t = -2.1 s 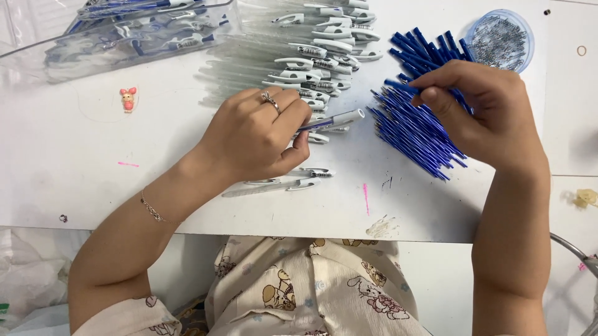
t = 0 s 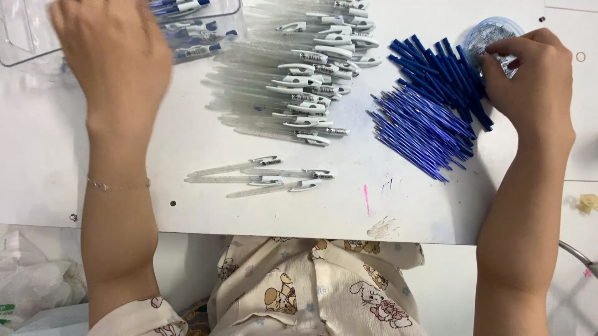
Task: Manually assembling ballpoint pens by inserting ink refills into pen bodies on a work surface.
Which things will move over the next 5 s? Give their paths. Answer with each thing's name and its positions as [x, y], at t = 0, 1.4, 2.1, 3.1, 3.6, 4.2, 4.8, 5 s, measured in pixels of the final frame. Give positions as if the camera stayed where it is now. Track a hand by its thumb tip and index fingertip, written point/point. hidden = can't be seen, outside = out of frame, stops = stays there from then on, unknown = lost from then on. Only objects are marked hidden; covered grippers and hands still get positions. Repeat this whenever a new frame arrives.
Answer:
clear pen barrel with white clip: [235, 167] [304, 144] [305, 145] [304, 149] [314, 141] [308, 137] [304, 126] [305, 132]
dark blue pen plunger: hidden hidden hidden hidden hidden [443, 79] [383, 113] [369, 122]
thin blue ink refill: hidden hidden [399, 140] [356, 136] [314, 142] [310, 137] hidden hidden
left hand: [157, 2]/outside [317, 150]/[302, 146] [319, 150]/[305, 145] [323, 152]/[311, 146] [329, 143]/[324, 132] [324, 136]/[321, 126] [320, 127]/[322, 118] [323, 135]/[323, 125]
right hand: [488, 58]/[488, 47] [365, 133]/[357, 123] [396, 143]/[399, 146] [366, 126]/[364, 131] [441, 71]/[435, 77] [438, 80]/[440, 80] [414, 94]/[403, 109] [396, 116]/[382, 121]

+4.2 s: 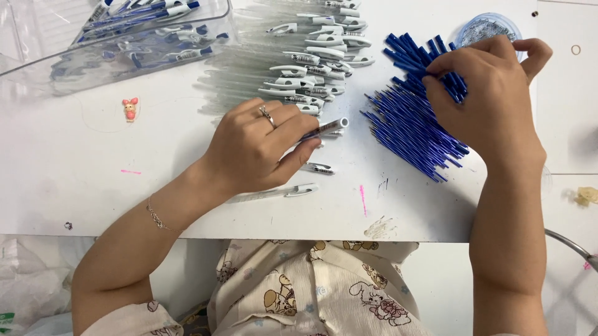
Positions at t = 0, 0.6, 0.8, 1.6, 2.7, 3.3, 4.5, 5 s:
clear pen barrel with white clip: [291, 164] [291, 164] [291, 164] [291, 164] [293, 156] [302, 144] stops
dark blue pen plunger: [435, 77] [375, 113] [361, 123] hidden hidden hidden hidden hidden
left hand: [316, 137]/[314, 127] [313, 129]/[315, 119] [316, 135]/[316, 126] [103, 14]/outside [300, 154]/[286, 150] [300, 143]/[291, 137] [304, 149]/[296, 141] [304, 150]/[294, 142]
right hand: [430, 78]/[433, 78] [406, 93]/[395, 109] [387, 116]/[374, 121] [435, 54]/[441, 45] [449, 53]/[434, 50] [370, 119]/[361, 116] [364, 126]/[358, 128] [359, 133]/[356, 135]

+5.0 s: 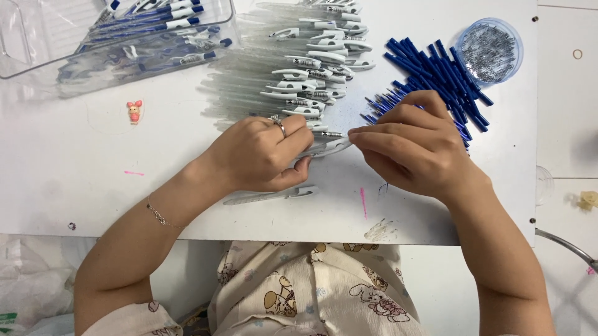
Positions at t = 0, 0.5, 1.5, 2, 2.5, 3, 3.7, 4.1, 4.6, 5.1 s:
clear pen barrel with white clip: [303, 152] [303, 139] [305, 139] [302, 137] [301, 137] [304, 138] [302, 137] [304, 137] [305, 134] [305, 132]
dark blue pen plunger: hidden hidden hidden hidden hidden hidden hidden [455, 62] [394, 90] [379, 115]
thin blue ink refill: hidden hidden [392, 147] [406, 119] [388, 119] [324, 139] [305, 137] [306, 137] [306, 134] [305, 132]
left hand: [305, 154]/[295, 146] [305, 139]/[298, 135] [307, 138]/[299, 139] [304, 133]/[294, 136] [304, 133]/[293, 138] [302, 137]/[300, 138] [304, 135]/[300, 138] [303, 134]/[298, 140] [306, 131]/[299, 131] [303, 125]/[298, 130]
right hand: [358, 137]/[356, 139] [368, 132]/[371, 115] [379, 153]/[387, 152] [397, 122]/[392, 115] [400, 109]/[385, 115] [466, 76]/[466, 50] [457, 55]/[452, 50] [457, 59]/[453, 56] [410, 95]/[388, 81] [387, 112]/[382, 111]

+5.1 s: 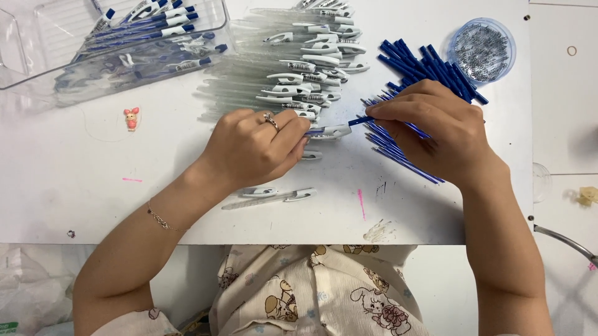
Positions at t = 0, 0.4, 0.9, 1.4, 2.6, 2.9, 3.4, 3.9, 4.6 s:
clear pen barrel with white clip: [268, 199] [268, 199] [268, 199] [268, 199] [268, 199] [268, 199] [270, 190] [303, 157] [296, 152]
clear pen barrel with white clip: [230, 192] [230, 192] [230, 192] [230, 192] [230, 192] [230, 192] [233, 177] [238, 159] [237, 159]
dark blue pen plunger: [374, 117] [376, 116] [366, 120] [348, 134] hidden hidden hidden hidden hidden
left hand: [299, 127]/[294, 133] [299, 123]/[291, 132] [304, 120]/[289, 139] [308, 121]/[296, 144] [82, 43]/[82, 16] [206, 71]/[202, 67] [283, 184]/[282, 180] [316, 155]/[316, 142] [329, 165]/[324, 138]
right hand: [382, 113]/[376, 113] [388, 109]/[387, 112] [384, 115]/[377, 118] [356, 137]/[349, 118] [467, 55]/[469, 39] [471, 61]/[467, 50] [489, 52]/[486, 49] [438, 88]/[425, 99] [353, 140]/[350, 147]

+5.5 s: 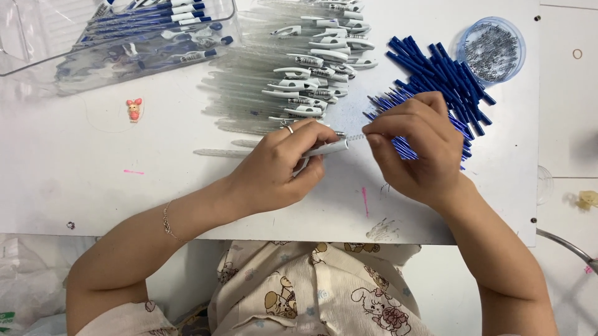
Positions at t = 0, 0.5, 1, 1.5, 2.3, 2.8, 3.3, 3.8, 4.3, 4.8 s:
clear pen barrel with white clip: [299, 155] [298, 158] [300, 159] [266, 118] [288, 127] [292, 133] [297, 139] [306, 132] [309, 136] [310, 142]
thin blue ink refill: hidden hidden hidden hidden hidden hidden hidden [404, 154] [397, 142] [367, 132]
small metal spring: [356, 137] [354, 145] [346, 143] hidden hidden [361, 111] [346, 128] [349, 109] hidden hidden
left hand: [318, 158]/[334, 147] [317, 163]/[339, 142] [315, 170]/[318, 168] [287, 111]/[294, 121] [300, 123]/[301, 126] [307, 134]/[305, 122] [315, 142]/[310, 129] [321, 133]/[323, 113] [322, 134]/[327, 124] [324, 139]/[331, 127]
right hand: [377, 127]/[372, 135] [373, 132]/[368, 139] [363, 146]/[352, 142] [340, 148]/[341, 146] [327, 145]/[331, 144] [374, 103]/[376, 110] [350, 126]/[351, 128] [402, 156]/[406, 165] [391, 142]/[392, 143] [391, 119]/[376, 129]

